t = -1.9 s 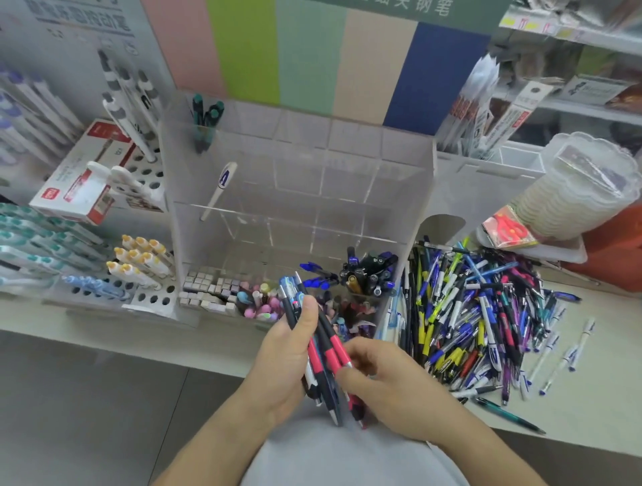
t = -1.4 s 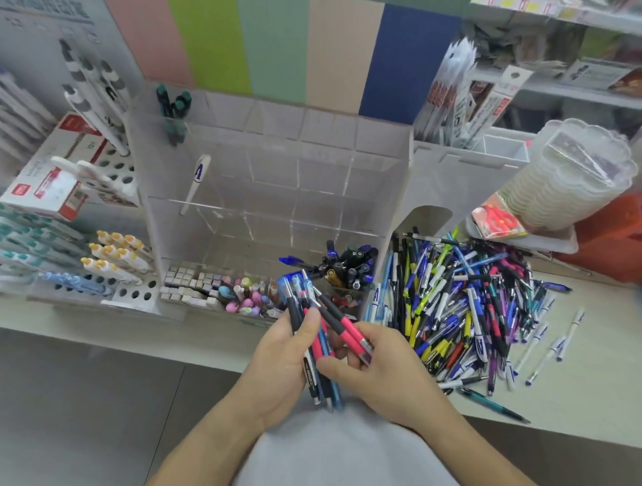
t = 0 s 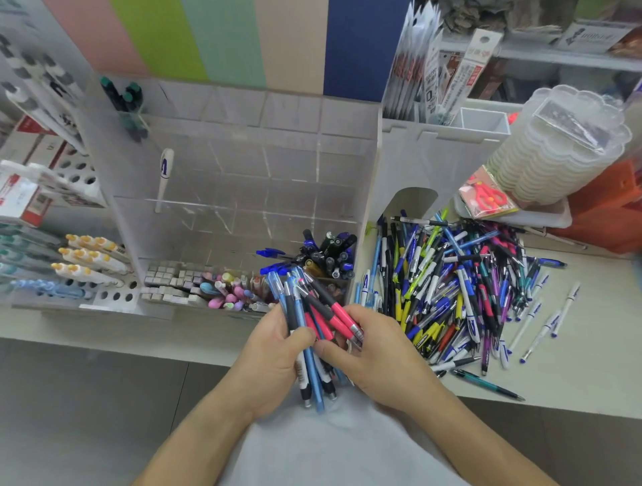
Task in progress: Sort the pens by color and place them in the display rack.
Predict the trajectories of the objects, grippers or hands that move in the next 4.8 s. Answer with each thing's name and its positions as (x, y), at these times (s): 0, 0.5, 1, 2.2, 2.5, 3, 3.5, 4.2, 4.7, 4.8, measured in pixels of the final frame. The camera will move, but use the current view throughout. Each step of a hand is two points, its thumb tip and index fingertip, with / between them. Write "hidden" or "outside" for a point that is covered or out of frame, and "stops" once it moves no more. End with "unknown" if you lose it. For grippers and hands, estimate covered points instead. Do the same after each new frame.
pink and black pens: (331, 315) (332, 319) (331, 321) (344, 336) (331, 339) (324, 332) (290, 302) (315, 331) (313, 343) (319, 344)
pair of light blue pens: (306, 341) (307, 343) (302, 340) (306, 344) (297, 347) (280, 332) (230, 308) (285, 313) (283, 314) (293, 313)
pair of black and white pens: (303, 361) (305, 363) (309, 353) (303, 360) (294, 369) (289, 357) (253, 337) (290, 338) (283, 344) (287, 340)
left hand: (311, 336)/(323, 312) (311, 342)/(325, 305) (322, 339)/(329, 308) (325, 322)/(325, 319) (334, 327)/(329, 337) (320, 305)/(323, 310) (262, 283)/(273, 282) (309, 304)/(312, 299) (315, 305)/(306, 322) (324, 307)/(318, 319)
right hand: (312, 339)/(327, 338) (313, 351)/(331, 353) (323, 339)/(330, 349) (337, 340)/(320, 365) (327, 352)/(311, 375) (327, 365)/(314, 365) (331, 341)/(321, 334) (343, 311)/(335, 312) (367, 297)/(380, 277) (344, 307)/(358, 290)

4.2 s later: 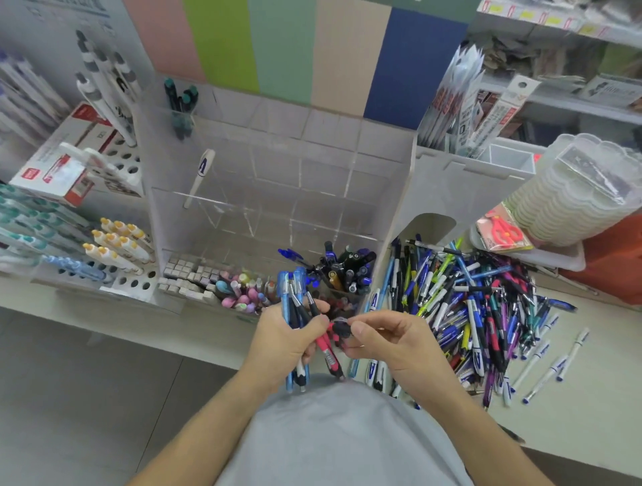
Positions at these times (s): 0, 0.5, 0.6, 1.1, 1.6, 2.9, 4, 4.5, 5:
pink and black pens: (323, 343) (321, 354) (328, 356) (288, 358) (266, 392) (288, 237) (223, 112) stops
pair of light blue pens: (297, 321) (296, 321) (307, 321) (263, 330) (237, 369) (226, 234) (218, 227) (263, 319) (264, 324)
light blue pen: hidden hidden hidden hidden hidden hidden (200, 230) (237, 332) (243, 350)
pair of black and white pens: (299, 346) (293, 351) (298, 348) (254, 360) (234, 396) (257, 275) (230, 261) (255, 347) (242, 363)
left hand: (321, 315)/(325, 310) (328, 316)/(319, 331) (339, 318)/(331, 330) (295, 325)/(289, 340) (271, 355)/(266, 378) (274, 209)/(265, 213) (225, 188)/(254, 182) (278, 308)/(297, 275) (266, 343)/(279, 315)
right hand: (356, 325)/(348, 325) (385, 313)/(398, 295) (361, 320)/(375, 306) (345, 359)/(343, 359) (326, 365)/(328, 363) (312, 212)/(302, 231) (253, 125)/(254, 102) (261, 278)/(253, 250) (281, 280)/(281, 275)

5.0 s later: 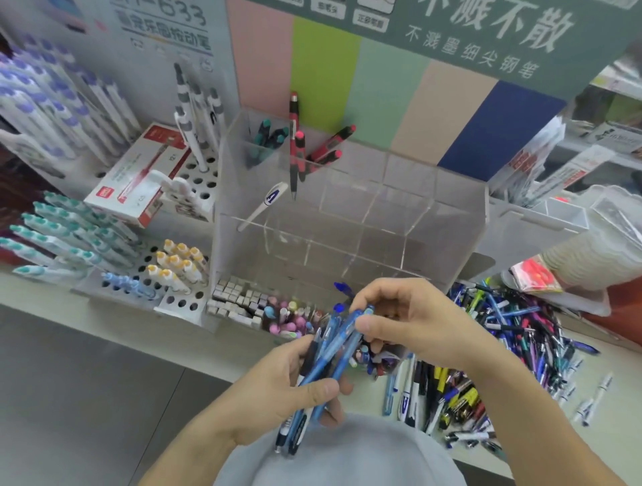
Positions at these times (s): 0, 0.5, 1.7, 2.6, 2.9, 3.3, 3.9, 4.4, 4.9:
pair of light blue pens: (331, 361) (337, 266) hidden (300, 277) stops
light blue pen: (309, 386) (268, 364) (306, 299) (259, 239) (285, 277) (290, 275) (309, 291) stops
pair of black and white pens: (299, 396) (272, 377) (328, 314) (429, 160) (376, 171) (370, 168) stops
left hand: (338, 382)/(343, 352) (276, 343)/(289, 332) (316, 293)/(324, 278) (272, 244)/(273, 229) (275, 286)/(290, 267) (306, 283)/(298, 258) (310, 282)/(292, 253) (479, 410)/(456, 371) (483, 399)/(455, 349)
right hand: (356, 319)/(356, 314) (361, 263)/(355, 248) (337, 349)/(347, 333) (455, 183)/(470, 155) (388, 173)/(384, 150) (396, 168)/(411, 137) (534, 372)/(548, 368) (510, 474)/(546, 437) (500, 427)/(526, 400)

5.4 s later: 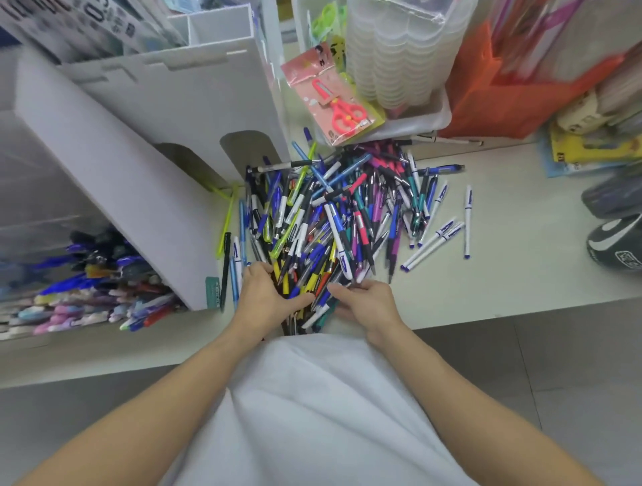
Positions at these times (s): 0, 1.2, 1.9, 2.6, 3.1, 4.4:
bunch of assorted pens: (309, 291) (258, 269) (252, 249) (250, 253) (261, 263) (264, 278)
left hand: (314, 294)/(270, 266) (273, 258)/(263, 253) (275, 255)/(271, 239) (282, 265)/(273, 247) (286, 284)/(287, 273) (303, 273)/(300, 269)
right hand: (328, 289)/(337, 289) (271, 250)/(259, 271) (268, 235)/(251, 259) (255, 300)/(283, 301) (256, 228)/(262, 208) (273, 223)/(268, 211)

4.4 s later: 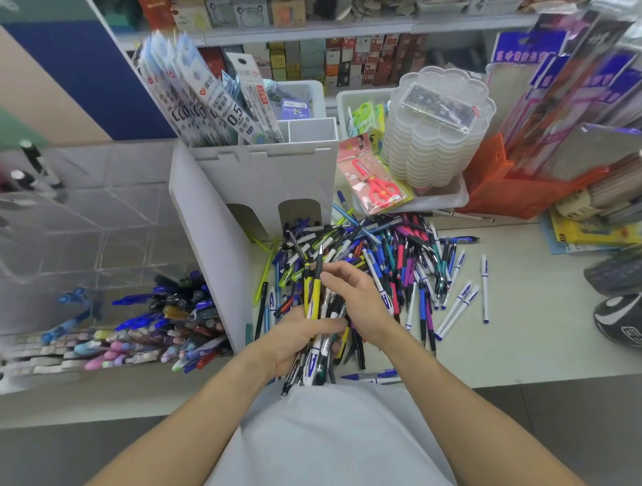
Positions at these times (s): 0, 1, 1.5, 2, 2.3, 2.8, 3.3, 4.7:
bunch of assorted pens: (313, 329) (313, 326) (328, 344) (319, 350) (313, 345) (293, 344) (284, 360) (284, 358)
slim black pens: hidden hidden hidden hidden hidden hidden (314, 344) (362, 326)
left hand: (349, 327)/(345, 323) (344, 306)/(347, 312) (363, 353)/(365, 341) (354, 341)/(352, 336) (351, 339)/(347, 322) (324, 336)/(333, 311) (303, 363)/(333, 343) (306, 368)/(331, 337)
right hand: (322, 279)/(317, 268) (321, 328)/(332, 319) (328, 271)/(325, 242) (339, 294)/(335, 263) (324, 308)/(333, 268) (308, 316)/(318, 275) (307, 281)/(307, 271) (296, 274)/(300, 301)

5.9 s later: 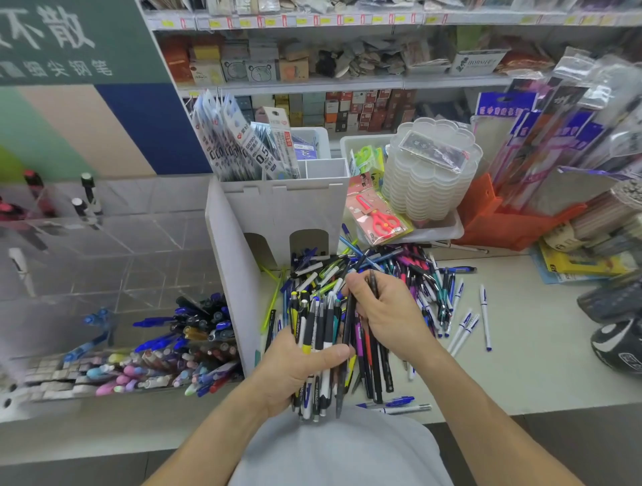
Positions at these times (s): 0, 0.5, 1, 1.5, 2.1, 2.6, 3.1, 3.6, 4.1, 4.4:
bunch of assorted pens: (314, 353) (308, 350) (310, 357) (312, 341) (305, 333) (296, 368) (211, 393) (66, 392) (45, 387) (103, 387)
slim black pens: (369, 341) (377, 320) (373, 342) (343, 313) (334, 333) (320, 401) (239, 412) (48, 271) (62, 283) (62, 283)
left hand: (356, 353)/(340, 327) (339, 341)/(332, 330) (349, 353)/(331, 342) (340, 319)/(331, 317) (343, 329)/(329, 316) (332, 383)/(335, 349) (256, 386)/(246, 382) (111, 357)/(102, 355) (72, 354)/(87, 348) (123, 363)/(152, 356)
right hand: (349, 271)/(345, 295) (400, 263)/(385, 283) (385, 293)/(369, 312) (349, 321)/(347, 305) (337, 336)/(331, 328) (322, 331)/(322, 336) (265, 344)/(267, 357) (117, 244)/(102, 231) (101, 257)/(103, 228) (110, 341)/(129, 302)

